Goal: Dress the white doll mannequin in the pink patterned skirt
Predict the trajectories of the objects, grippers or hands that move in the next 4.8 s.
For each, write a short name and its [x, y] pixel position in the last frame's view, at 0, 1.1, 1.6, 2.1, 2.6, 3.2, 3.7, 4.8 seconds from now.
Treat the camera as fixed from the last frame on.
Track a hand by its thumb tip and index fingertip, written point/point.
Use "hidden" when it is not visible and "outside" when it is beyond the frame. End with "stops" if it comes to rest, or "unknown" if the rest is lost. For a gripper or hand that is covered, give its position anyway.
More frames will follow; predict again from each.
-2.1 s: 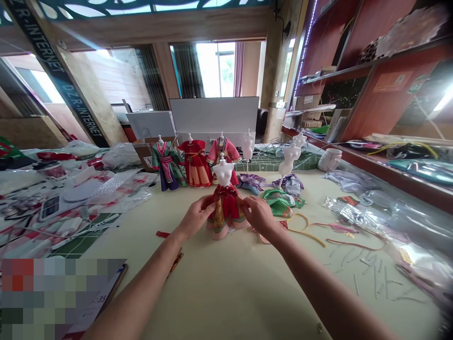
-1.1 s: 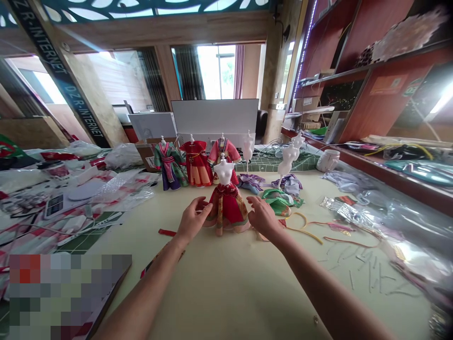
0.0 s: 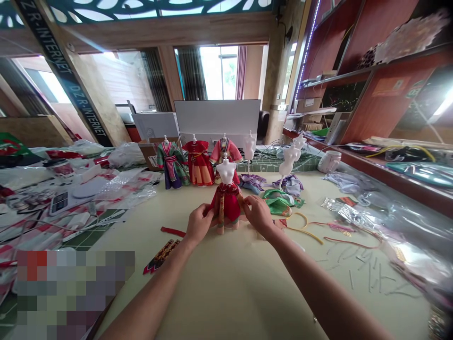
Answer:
peach doll top with red motifs: [279, 224] [279, 224] [279, 224] [279, 224] [279, 224] [277, 238] hidden [263, 313]
left hand: [216, 207]/[215, 208] [219, 220]/[218, 220] [211, 221]/[214, 222] [212, 225]/[211, 217] [232, 239]/[235, 237] [239, 251]/[242, 252] [246, 254]/[244, 244] [239, 284]/[247, 283]
right hand: [246, 202]/[243, 204] [247, 209]/[247, 207] [254, 208]/[251, 208] [275, 214]/[272, 215] [287, 224]/[282, 223] [278, 219]/[279, 221] unknown

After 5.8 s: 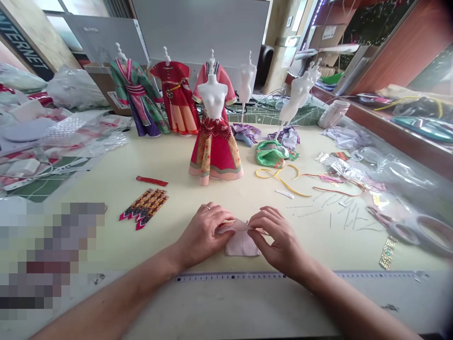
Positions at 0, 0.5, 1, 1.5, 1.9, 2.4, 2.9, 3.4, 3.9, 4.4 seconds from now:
peach doll top with red motifs: [241, 239] [237, 227] [244, 235] [241, 238] [239, 238] [236, 250] [244, 244] [251, 212] [247, 231] [248, 231]
left hand: [232, 229]/[236, 223] [225, 212]/[228, 216] [237, 227]/[240, 224] [236, 223]/[233, 226] [237, 225]/[236, 231] [222, 217]/[223, 224] [242, 238]/[240, 211] [241, 200]/[243, 174] [201, 242]/[219, 212] [215, 271]/[243, 251]
right hand: [254, 229]/[250, 234] [257, 216]/[257, 221] [258, 218]/[257, 223] [256, 222]/[256, 227] [245, 242]/[246, 212] [242, 256]/[236, 230] [250, 241]/[244, 224] [269, 205]/[264, 193] [251, 286]/[234, 278] [258, 288]/[244, 272]

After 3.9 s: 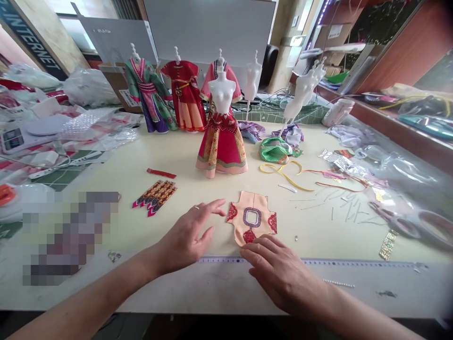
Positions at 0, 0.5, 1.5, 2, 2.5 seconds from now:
left hand: [210, 226]/[226, 199] [221, 253]/[249, 234] [221, 267]/[238, 233] [240, 232]/[250, 205] [244, 257]/[243, 259]
right hand: [256, 266]/[240, 259] [261, 269]/[249, 255] [270, 262]/[258, 239] [264, 272]/[252, 257] [276, 274]/[264, 266]

